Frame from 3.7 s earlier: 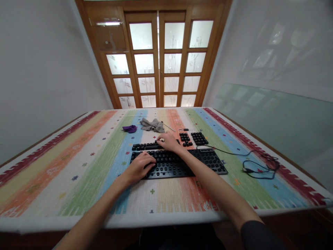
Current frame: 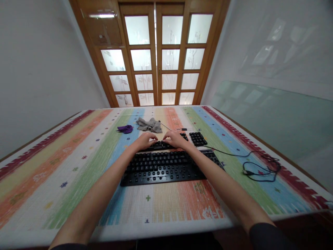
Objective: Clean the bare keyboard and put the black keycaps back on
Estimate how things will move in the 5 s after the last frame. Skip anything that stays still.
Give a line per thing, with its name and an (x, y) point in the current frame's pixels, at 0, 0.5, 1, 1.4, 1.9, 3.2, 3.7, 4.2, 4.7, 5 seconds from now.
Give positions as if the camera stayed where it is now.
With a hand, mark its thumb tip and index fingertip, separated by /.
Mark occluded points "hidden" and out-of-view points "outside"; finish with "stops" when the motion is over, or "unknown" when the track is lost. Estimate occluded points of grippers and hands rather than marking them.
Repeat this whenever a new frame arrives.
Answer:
black keycap: (157, 142) (157, 141) (154, 138) (158, 159) (161, 169) (161, 169) hidden hidden hidden hidden
black keycap: (161, 142) (161, 140) (160, 141) (162, 144) (165, 167) (165, 166) hidden hidden hidden hidden
left hand: (156, 141)/(158, 142) (157, 142)/(159, 143) (155, 138)/(156, 137) (159, 158)/(160, 159) (161, 167)/(162, 170) stops
right hand: (163, 141)/(163, 141) (161, 141)/(160, 140) (159, 141)/(159, 142) (163, 145)/(163, 145) (166, 168)/(164, 169) (165, 163)/(167, 166) (163, 141)/(162, 141) (162, 142)/(161, 142) (163, 141)/(160, 142) (162, 142)/(158, 140)

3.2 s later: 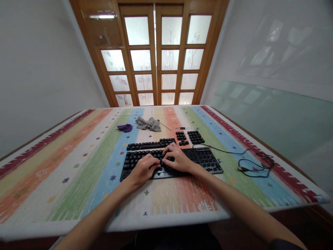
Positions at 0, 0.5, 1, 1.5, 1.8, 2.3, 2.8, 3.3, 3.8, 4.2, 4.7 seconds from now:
small bunch of black keycaps: (165, 140) (165, 140) (162, 140) (161, 139) (162, 139) (160, 138) (162, 139) (166, 146) (168, 155) (170, 160) (172, 162)
left hand: (159, 164)/(161, 165) (159, 165)/(162, 164) (159, 165)/(161, 167) (160, 165)/(162, 165) (159, 165)/(161, 166) (159, 165)/(162, 165) (159, 164)/(160, 164) (159, 164)/(160, 167) (159, 164)/(160, 166) (162, 167)/(161, 168) (166, 165)/(168, 162)
right hand: (163, 160)/(165, 162) (162, 139)/(161, 139) (161, 140)/(159, 140) (161, 140)/(159, 140) (161, 140)/(157, 138) (160, 138)/(154, 134) (162, 140)/(156, 136) (167, 150)/(160, 144) (169, 157)/(162, 150) (169, 161)/(161, 154) (169, 163)/(163, 158)

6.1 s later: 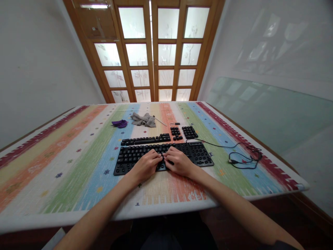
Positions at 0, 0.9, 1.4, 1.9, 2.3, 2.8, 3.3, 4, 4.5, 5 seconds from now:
small bunch of black keycaps: (165, 135) (165, 135) (164, 134) (163, 134) (163, 134) (163, 134) (163, 130) (167, 149) (166, 155) (166, 157)
right hand: (164, 160)/(165, 164) (166, 139)/(164, 139) (163, 135)/(161, 135) (163, 135)/(160, 135) (164, 135)/(160, 136) (164, 136)/(160, 136) (164, 132)/(160, 130) (170, 153)/(164, 149) (170, 157)/(164, 155) (170, 157)/(167, 160)

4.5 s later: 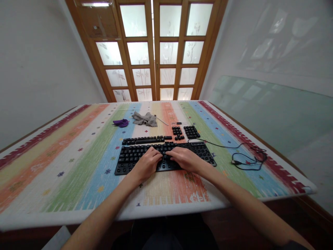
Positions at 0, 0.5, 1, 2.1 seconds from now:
right hand: (172, 157)/(165, 155) (172, 157)/(168, 160) (172, 157)/(167, 159) (174, 160)/(169, 162)

